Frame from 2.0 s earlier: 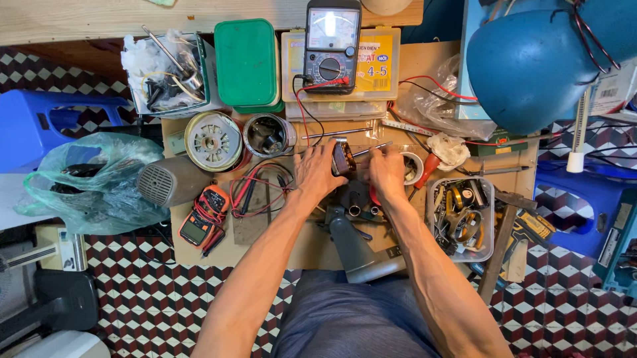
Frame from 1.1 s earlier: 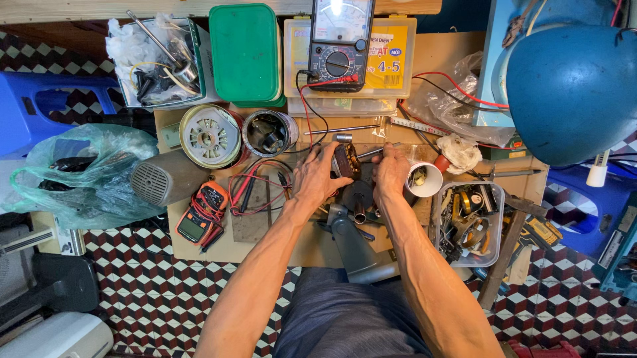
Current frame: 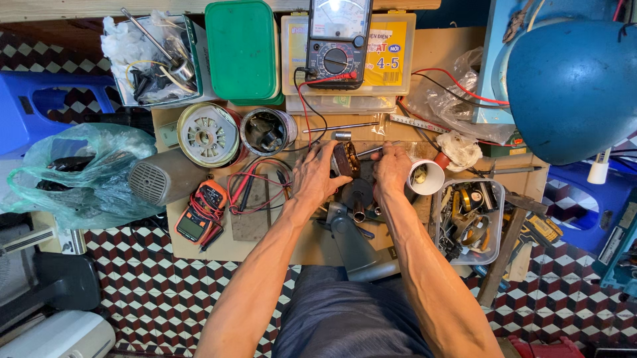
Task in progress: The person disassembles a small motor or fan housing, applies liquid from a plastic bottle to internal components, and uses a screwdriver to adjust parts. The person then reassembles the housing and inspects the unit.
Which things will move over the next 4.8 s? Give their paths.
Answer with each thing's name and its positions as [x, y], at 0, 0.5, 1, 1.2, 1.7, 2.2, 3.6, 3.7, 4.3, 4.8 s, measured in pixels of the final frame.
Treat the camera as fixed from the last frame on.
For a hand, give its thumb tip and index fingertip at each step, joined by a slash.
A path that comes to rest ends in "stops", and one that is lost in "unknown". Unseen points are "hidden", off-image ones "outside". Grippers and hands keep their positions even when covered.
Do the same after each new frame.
motor stator housing with copper windings: [345, 159] [345, 158] [346, 158] [346, 159] [346, 159] [346, 160] [356, 164] [361, 161] [365, 165] [364, 169]
metal rotor with long shaft: [368, 151] [368, 150] [368, 150] [369, 151] [369, 151] [370, 152] [353, 177] [355, 179] [358, 186] [362, 192]
left hand: [348, 182]/[335, 141] [348, 182]/[335, 141] [348, 181]/[335, 141] [348, 181]/[335, 141] [349, 181]/[335, 140] [351, 184]/[334, 141] [364, 182]/[350, 138] [354, 172]/[360, 129] [365, 186]/[355, 147] [365, 191]/[358, 149]
right hand: [387, 143]/[382, 149] [387, 143]/[382, 150] [387, 140]/[381, 149] [388, 142]/[381, 150] [389, 142]/[381, 150] [388, 141]/[379, 151] [365, 172]/[375, 174] [364, 177]/[372, 175] [375, 177]/[387, 167] [382, 189]/[398, 190]

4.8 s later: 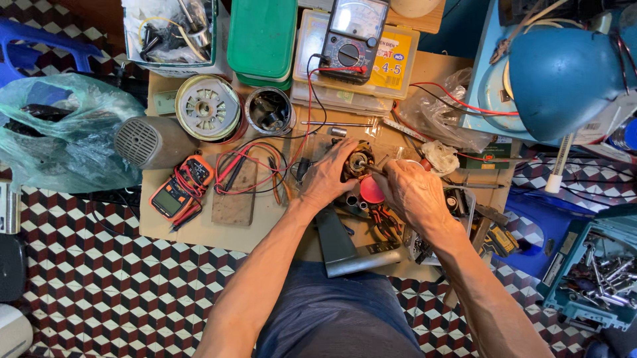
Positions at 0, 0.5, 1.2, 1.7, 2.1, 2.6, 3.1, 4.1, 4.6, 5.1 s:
motor stator housing with copper windings: [357, 162] [343, 156] [343, 155] [346, 151] [350, 152] [351, 153] [354, 151] [367, 141] [365, 147] [357, 143]
metal rotor with long shaft: [364, 165] [346, 155] [362, 156] [409, 179] [416, 176] [411, 177] [418, 162] stops
plastic oil bottle with green cap: hidden hidden hidden hidden hidden hidden hidden outside [632, 114] [554, 191]
left hand: [355, 184]/[354, 142] [350, 173]/[336, 135] [352, 173]/[336, 128] [352, 169]/[334, 127] [355, 171]/[339, 128] [355, 172]/[338, 129] [357, 171]/[341, 126] [369, 162]/[354, 114] [370, 165]/[352, 122] [364, 161]/[347, 117]
right hand: [376, 174]/[389, 178] [351, 153]/[362, 155] [403, 158]/[413, 169] [452, 224]/[436, 224] [436, 222]/[423, 220] [426, 222]/[413, 218] [446, 254]/[432, 245] outside [570, 43]/[614, 22] outside

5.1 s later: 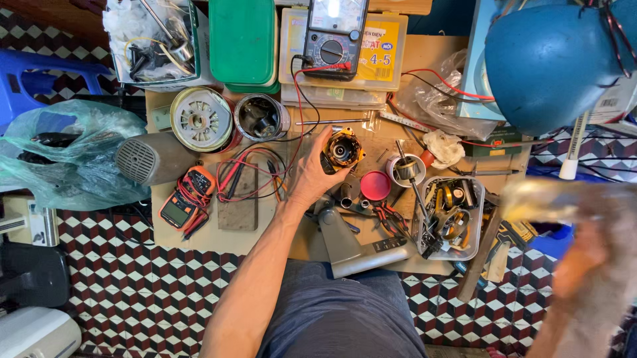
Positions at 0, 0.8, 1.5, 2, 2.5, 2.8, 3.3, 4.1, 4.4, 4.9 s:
plastic oil bottle with green cap: [542, 201] [375, 185] [369, 176] [367, 173] [368, 175] [368, 175] [367, 176] [369, 171] stops
right hand: [635, 227]/outside [373, 199]/[386, 180] [366, 181]/[380, 174] [367, 181]/[380, 173] [363, 179]/[387, 186] [363, 179]/[388, 185] [364, 183]/[392, 192] [367, 179]/[390, 188] [365, 179]/[398, 198] [366, 179]/[394, 186]

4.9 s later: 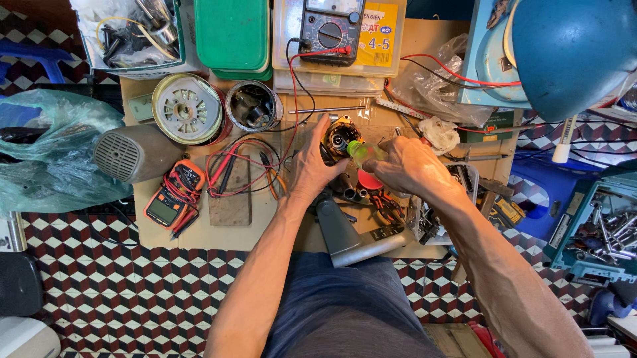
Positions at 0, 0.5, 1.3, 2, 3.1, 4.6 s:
motor stator housing with copper windings: [340, 139] [340, 138] [339, 139] [339, 138] [339, 138] [358, 137]
plastic oil bottle with green cap: [368, 154] [364, 153] [360, 153] [364, 156] [366, 154] outside
left hand: [347, 162]/[324, 114] [347, 163]/[323, 112] [347, 162]/[322, 112] [346, 163]/[321, 112] [347, 161]/[323, 110] [364, 158]/[338, 112]
right hand: [368, 165]/[396, 171] [365, 163]/[382, 163] [360, 164]/[375, 156] [364, 165]/[380, 165] [363, 163]/[383, 150] outside

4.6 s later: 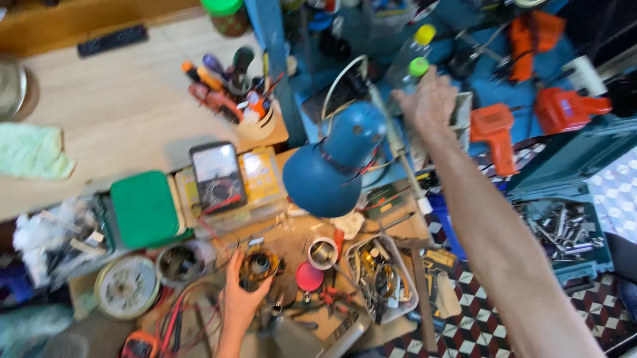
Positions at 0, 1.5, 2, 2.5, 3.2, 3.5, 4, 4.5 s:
motor stator housing with copper windings: [259, 266] [229, 283] [235, 283] [257, 273] [267, 267] stops
metal rotor with long shaft: [323, 255] [327, 250] [327, 255] [334, 256] [335, 259] [332, 260] [325, 264] [324, 269]
left hand: [269, 280]/[235, 253] [253, 290]/[220, 257] [254, 291]/[228, 257] [270, 285]/[256, 249] [277, 283]/[264, 242] [277, 283]/[264, 243] [277, 283]/[264, 244] [272, 286]/[258, 248]
right hand: [396, 92]/[431, 66] [357, 281]/[352, 278] [361, 287]/[353, 283] [368, 288]/[359, 286] [371, 293]/[363, 288] [370, 292]/[363, 288] [367, 295]/[361, 289] [369, 299]/[361, 293]

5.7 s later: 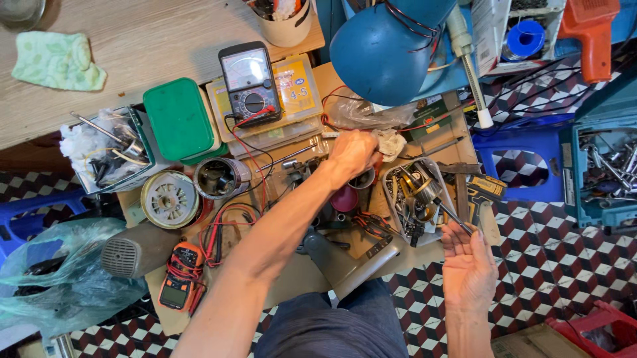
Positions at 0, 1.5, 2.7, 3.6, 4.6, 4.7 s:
metal rotor with long shaft: [426, 191] [356, 139] [343, 146] [352, 139] [386, 149] [383, 150]
crumpled white rag: [389, 144] [327, 136] [332, 139] [335, 141] [328, 122] [324, 116]
left hand: [371, 158]/[366, 156] [300, 143]/[312, 130] [316, 135]/[323, 135] [324, 135]/[333, 134] [319, 123]/[319, 112] [316, 124]/[313, 111]
right hand: [479, 233]/[467, 224] [415, 169]/[405, 163] [399, 170]/[387, 192] [416, 157]/[398, 161] [447, 170]/[432, 167] [444, 169]/[429, 167]

